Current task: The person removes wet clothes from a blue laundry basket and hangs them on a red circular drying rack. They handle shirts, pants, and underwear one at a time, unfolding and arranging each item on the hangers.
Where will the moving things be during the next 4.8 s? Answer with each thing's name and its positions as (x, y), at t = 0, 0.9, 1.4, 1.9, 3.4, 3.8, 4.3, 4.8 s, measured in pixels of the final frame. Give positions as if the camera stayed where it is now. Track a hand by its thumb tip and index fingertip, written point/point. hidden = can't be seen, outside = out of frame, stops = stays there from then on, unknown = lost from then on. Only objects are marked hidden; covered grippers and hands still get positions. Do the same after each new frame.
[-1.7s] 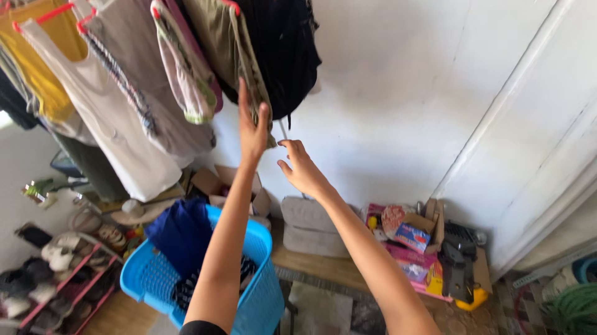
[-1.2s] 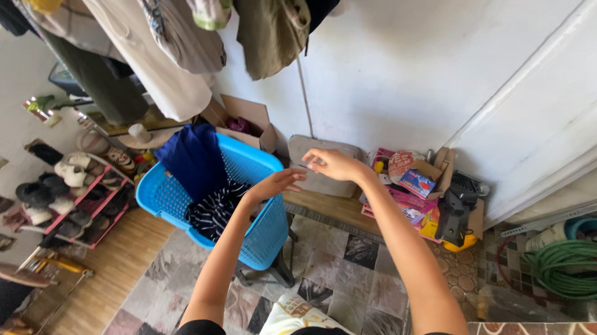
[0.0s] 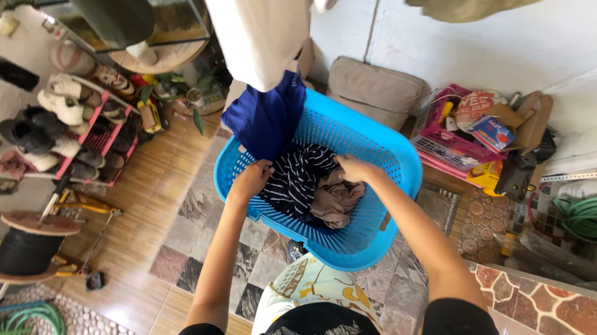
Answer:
brown patterned shorts: (336, 200) (313, 153) (317, 155) (320, 157) (295, 140) (310, 198) (337, 205) (382, 226)
navy white-striped garment: (297, 177) (325, 187) (340, 161) stops
left hand: (272, 169)/(269, 164) (261, 168)/(259, 162) (262, 172)/(259, 166) (259, 174)/(256, 167) (283, 170)/(281, 156) (302, 183)/(306, 176) (297, 183)/(317, 165) (348, 202)/(358, 193)
right hand: (340, 176)/(335, 160) (332, 204)/(331, 196) (308, 174)/(310, 167) (310, 173)/(310, 172) (339, 184)/(323, 172) (322, 205)/(330, 185) (357, 191)/(357, 174) (437, 212)/(428, 195)

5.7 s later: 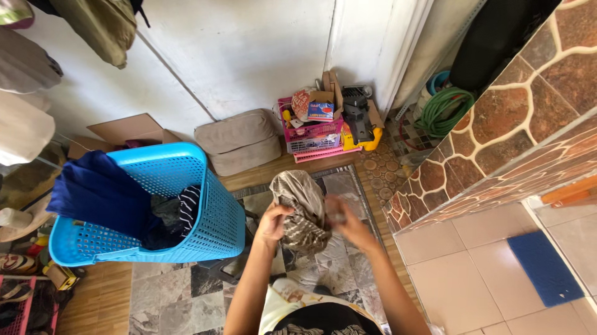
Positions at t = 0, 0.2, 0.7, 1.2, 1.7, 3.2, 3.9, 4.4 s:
brown patterned shorts: (300, 212) (306, 207) (310, 161) (278, 125) (275, 114) (263, 99) (258, 103) (239, 98)
left hand: (290, 209)/(298, 189) (298, 211)/(303, 190) (277, 173)/(285, 171) (254, 112)/(271, 110) (269, 118)/(262, 110) (236, 99)/(223, 89) (253, 85)/(246, 77) (202, 101)/(205, 100)
right hand: (332, 218)/(330, 201) (325, 205)/(327, 195) (338, 143)/(336, 139) (311, 108)/(312, 108) (283, 98)/(286, 107) (299, 87)/(296, 86) (254, 107)/(247, 109) (251, 86)/(242, 89)

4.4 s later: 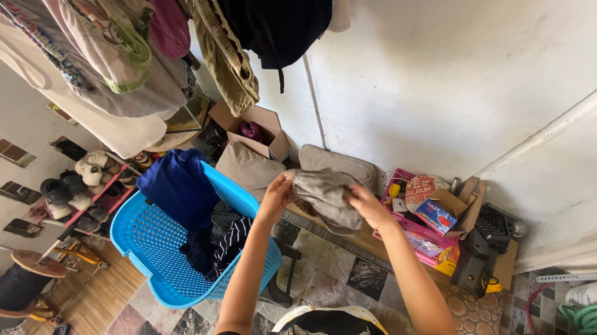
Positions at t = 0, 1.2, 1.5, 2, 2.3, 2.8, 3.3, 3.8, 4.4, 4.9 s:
brown patterned shorts: (325, 197) (325, 185) (313, 187) (238, 225) (191, 240) (36, 276) outside outside outside outside
beige plaid shorts: hidden hidden hidden outside outside outside outside outside outside (166, 54)
left hand: (289, 178)/(292, 178) (288, 191)/(282, 172) (262, 183)/(257, 167) (176, 199)/(171, 185) (118, 232)/(101, 209) outside outside outside outside outside
right hand: (343, 197)/(335, 189) (387, 184)/(386, 178) (374, 172)/(375, 162) (324, 186)/(327, 181) (287, 201)/(288, 193) (98, 172)/(100, 167) (6, 138)/(1, 128) outside (4, 41)/outside (74, 102)/(68, 86)

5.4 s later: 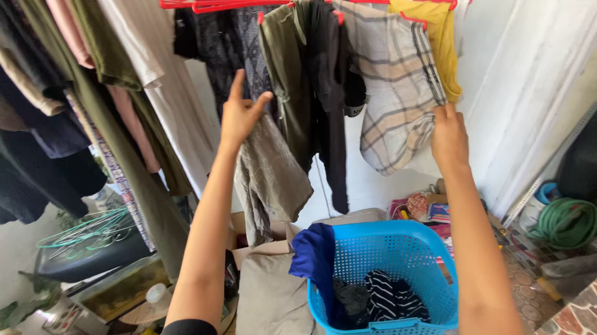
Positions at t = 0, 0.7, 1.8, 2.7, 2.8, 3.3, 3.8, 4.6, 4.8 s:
brown patterned shorts: (271, 177) (396, 164) (126, 187) (138, 142) (137, 142) (128, 153) (101, 154) (41, 53) (86, 57)
red circular drying rack: (298, 3) outside stops
beige plaid shorts: (396, 93) (329, 64) stops
left hand: (268, 98)/(238, 73) (354, 97)/(348, 80) (58, 96)/(24, 72) (92, 74)/(39, 29) (88, 72)/(31, 27) (36, 93)/outside outside outside outside
right hand: (441, 125)/(433, 112) (372, 89)/(366, 74) (217, 110)/(222, 88) (234, 122)/(231, 146) (209, 139)/(212, 165) (185, 89)/(189, 93) (131, 70)/(127, 51) outside outside

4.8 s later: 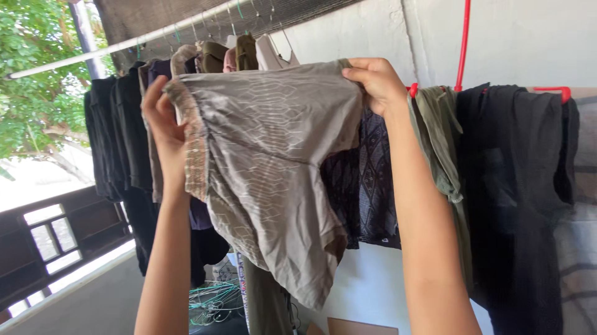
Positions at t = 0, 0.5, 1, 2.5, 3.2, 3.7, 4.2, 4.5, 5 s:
brown patterned shorts: (271, 163) (350, 145) (356, 153) (387, 151) (362, 215) stops
left hand: (209, 117)/(161, 84) (321, 99)/(295, 77) (332, 88)/(315, 61) (367, 169)/(352, 142) (353, 272)/(357, 266) outside outside outside outside
right hand: (347, 71)/(339, 64) (427, 93)/(422, 79) (395, 87)/(386, 72) (370, 226)/(369, 185) (371, 332)/(362, 293) outside outside outside outside

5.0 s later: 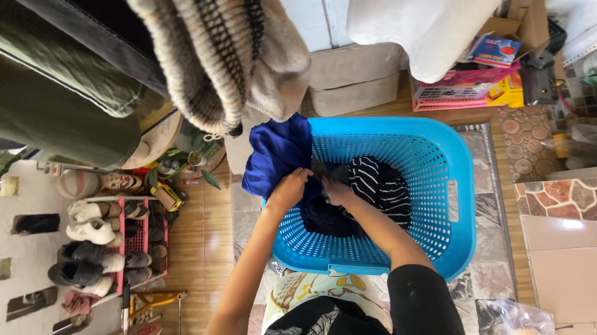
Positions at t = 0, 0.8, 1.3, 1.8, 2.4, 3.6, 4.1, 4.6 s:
gray-green underwear: (328, 173) (345, 184) (323, 172) (320, 173) (342, 185) (304, 194) (257, 199) (155, 226)
left hand: (301, 181)/(310, 174) (315, 180)/(315, 177) (326, 180)/(327, 168) (284, 163)/(295, 155) (321, 196)/(329, 185) (270, 153)/(286, 162) (246, 135)/(242, 156) (199, 131)/(217, 123)
right hand: (327, 202)/(324, 175) (356, 187)/(355, 176) (325, 193)/(324, 175) (353, 161)/(351, 158) (367, 179)/(369, 139) (343, 176)/(336, 173) (299, 187)/(313, 185) (222, 131)/(223, 124)

